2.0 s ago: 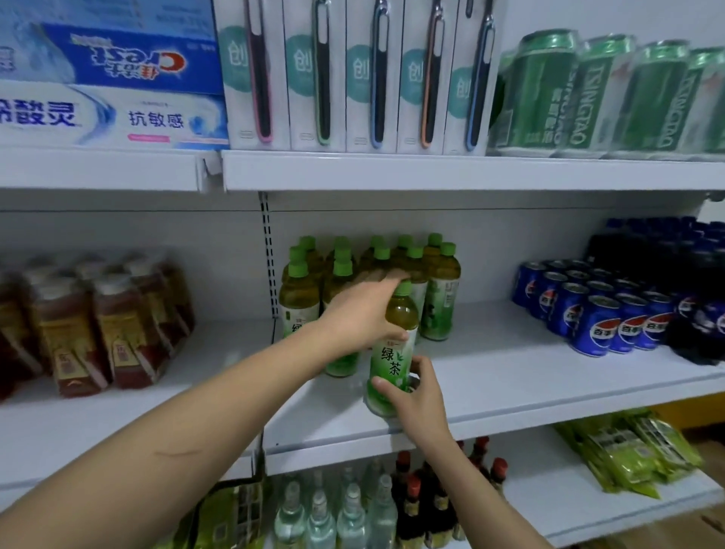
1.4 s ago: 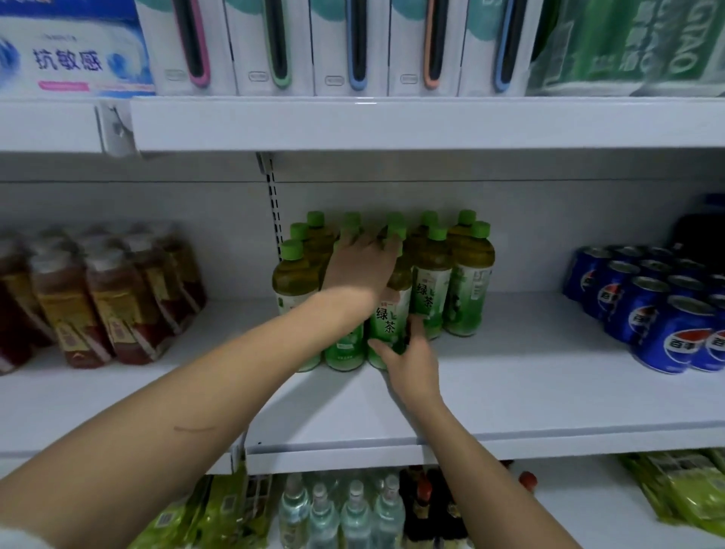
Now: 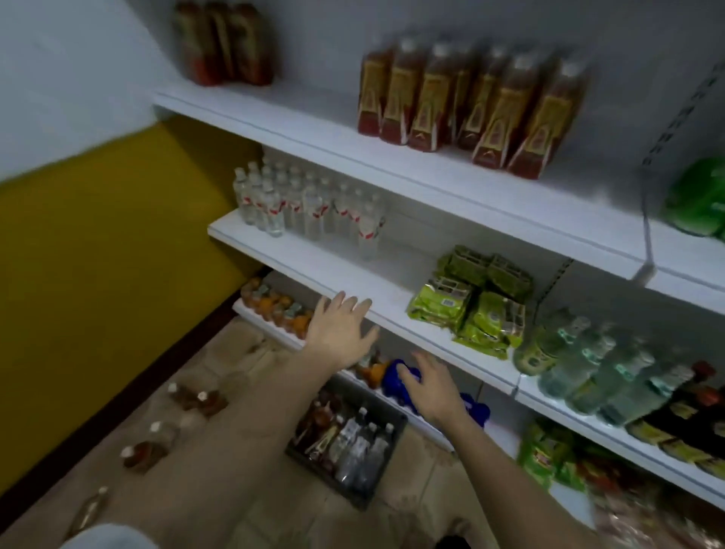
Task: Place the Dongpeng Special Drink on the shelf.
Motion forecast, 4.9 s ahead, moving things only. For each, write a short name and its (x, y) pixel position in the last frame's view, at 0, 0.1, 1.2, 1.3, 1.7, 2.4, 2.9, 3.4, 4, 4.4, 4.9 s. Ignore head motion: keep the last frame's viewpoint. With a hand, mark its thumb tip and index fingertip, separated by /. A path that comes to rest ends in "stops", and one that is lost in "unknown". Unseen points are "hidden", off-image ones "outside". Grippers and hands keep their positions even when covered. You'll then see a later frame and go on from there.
gold and red Dongpeng drink bottle: hidden hidden (314, 377) (314, 377) (318, 413) (321, 395) (299, 402) (287, 394) (297, 391) (288, 355) (268, 317)
gold and red Dongpeng drink bottle: hidden hidden (300, 389) (300, 389) (300, 389) (300, 389) (300, 389) (301, 401) (316, 388) (301, 341) (270, 310)
left hand: (377, 324)/(369, 296) (350, 338)/(342, 314) (309, 385)/(309, 378) (307, 391)/(307, 385) (308, 404)/(312, 398) (317, 378)/(332, 398) (304, 381)/(310, 395) (295, 384)/(299, 394) (307, 379)/(313, 392) (304, 333)/(309, 351) (282, 283)/(294, 301)
right hand: (399, 363)/(409, 348) (381, 373)/(392, 360) (305, 406)/(311, 413) (299, 410)/(303, 416) (314, 404)/(334, 419) (326, 406)/(306, 411) (314, 415)/(310, 426) (294, 411)/(306, 418) (313, 405)/(316, 408) (293, 348)/(319, 358) (297, 304)/(302, 316)

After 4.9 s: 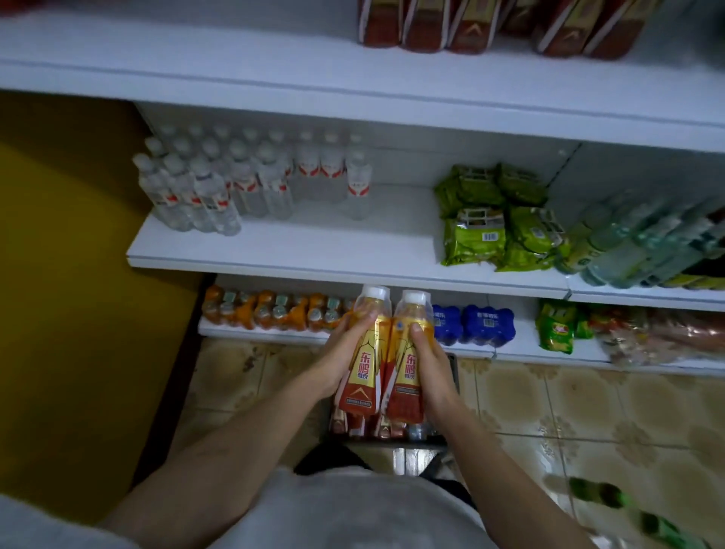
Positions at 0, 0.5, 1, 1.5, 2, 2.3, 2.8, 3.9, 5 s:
gold and red Dongpeng drink bottle: (365, 354) (392, 287) (481, 106) outside outside outside outside outside outside
gold and red Dongpeng drink bottle: (409, 359) (458, 292) (604, 100) outside outside outside outside outside outside
left hand: (381, 309)/(371, 314) (424, 244)/(402, 234) (588, 13)/(494, 23) outside outside (428, 7)/outside (416, 2)/outside (415, 12)/outside (453, 263)/(423, 237)
right hand: (410, 326)/(399, 331) (452, 247)/(431, 252) (586, 51)/(581, 57) outside (524, 26)/outside (520, 28)/(557, 11) (519, 3)/(551, 6) (518, 7)/(533, 19) (467, 272)/(469, 245)

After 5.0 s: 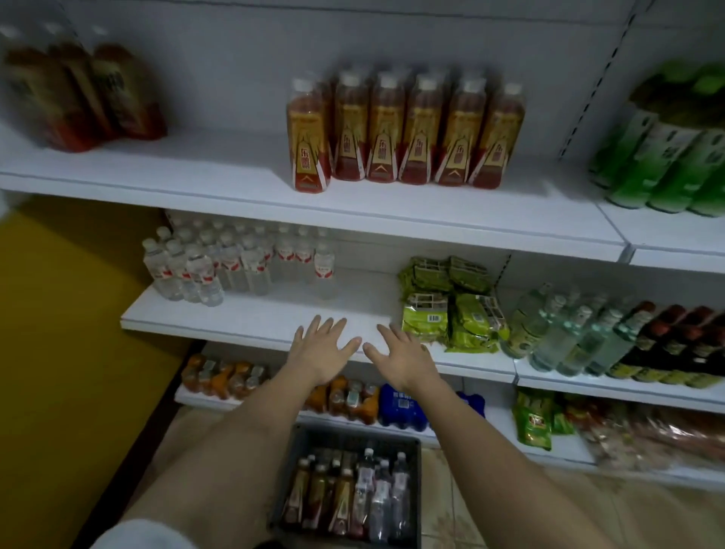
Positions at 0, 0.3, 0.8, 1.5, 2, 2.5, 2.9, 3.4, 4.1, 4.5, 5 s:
gold and red Dongpeng drink bottle: (342, 501) (342, 501) (342, 501) (342, 495) (335, 495) (311, 492) (299, 497) (298, 493) (300, 455) (318, 416) (337, 378)
gold and red Dongpeng drink bottle: (316, 496) (316, 496) (316, 496) (316, 496) (316, 496) (318, 495) (319, 494) (334, 493) (347, 471) (363, 430) (379, 385)
left hand: (359, 335)/(343, 314) (364, 365)/(348, 345) (334, 462)/(324, 449) (316, 489)/(315, 490) (326, 499)/(323, 484) (320, 487)/(306, 482) (307, 495)/(296, 490) (306, 492)/(294, 486) (310, 466)/(299, 439) (329, 424)/(317, 396) (361, 372)/(336, 350)
right hand: (365, 343)/(378, 322) (371, 374)/(385, 359) (335, 475)/(351, 468) (326, 501)/(351, 496) (316, 486)/(339, 485) (340, 489)/(334, 496) (310, 498)/(316, 506) (332, 491)/(334, 498) (363, 469)/(336, 467) (381, 412)/(346, 421) (362, 373)/(375, 363)

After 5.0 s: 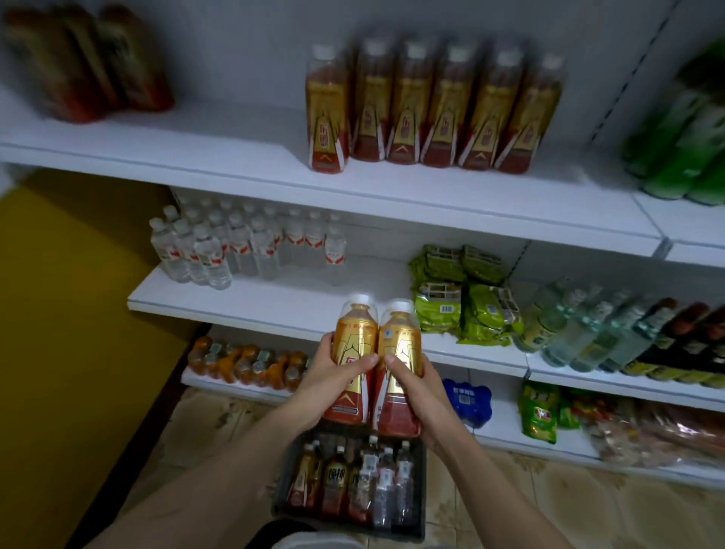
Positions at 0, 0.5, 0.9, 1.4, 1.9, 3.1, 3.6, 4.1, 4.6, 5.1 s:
gold and red Dongpeng drink bottle: (352, 361) (362, 231) (387, 143) (386, 134) (389, 134) (372, 103) (360, 120) stops
gold and red Dongpeng drink bottle: (398, 370) (387, 220) (429, 130) (444, 117) (437, 120) (410, 106) (404, 152) stops
left hand: (379, 357)/(352, 333) (373, 213)/(350, 194) (405, 128)/(363, 94) (416, 124)/(380, 95) (407, 119)/(401, 20) (376, 118)/(372, 40) (356, 292)/(343, 272) (346, 382)/(328, 371) (339, 430)/(322, 431) (324, 468)/(299, 455)
right hand: (382, 358)/(392, 348) (377, 214)/(392, 207) (411, 132)/(437, 115) (421, 125)/(449, 102) (413, 161)/(451, 120) (403, 163)/(416, 143) (383, 309)/(388, 285) (375, 408)/(383, 388) (352, 441)/(361, 436) (340, 469)/(346, 469)

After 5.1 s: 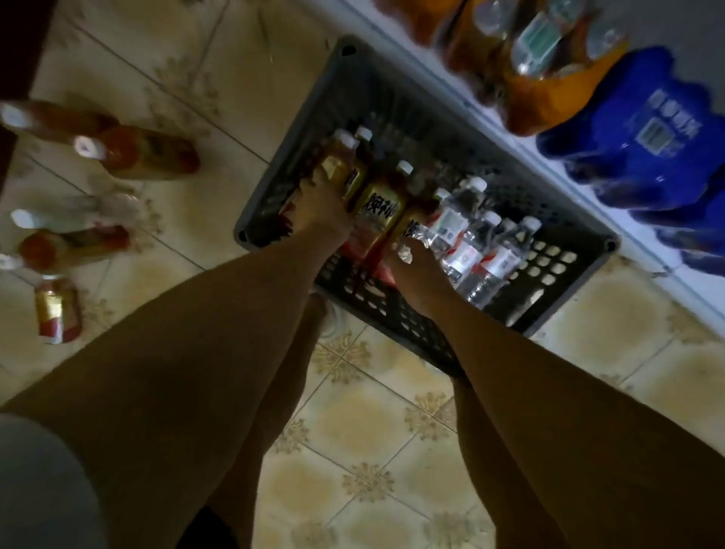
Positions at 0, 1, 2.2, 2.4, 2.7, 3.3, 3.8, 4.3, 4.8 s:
gold and red Dongpeng drink bottle: (326, 172) (356, 195) hidden hidden hidden hidden hidden hidden hidden
left hand: (354, 217)/(314, 168) (359, 231)/(331, 187) unknown

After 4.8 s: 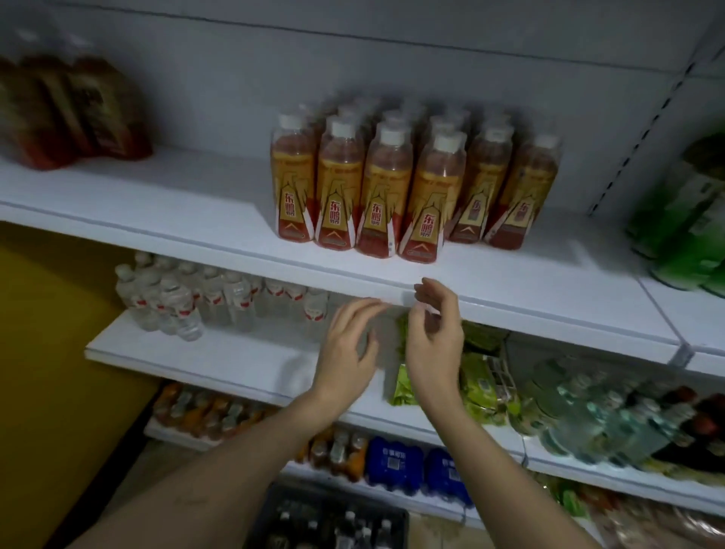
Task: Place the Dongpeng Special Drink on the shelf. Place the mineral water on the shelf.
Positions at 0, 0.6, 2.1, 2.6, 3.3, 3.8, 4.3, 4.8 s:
left hand: (370, 332)/(383, 304) (325, 454)/(317, 439) outside outside outside outside (298, 539)/(294, 545) (201, 548)/outside
right hand: (419, 305)/(422, 280) (353, 473)/(366, 453) outside outside outside outside outside outside/(245, 548)

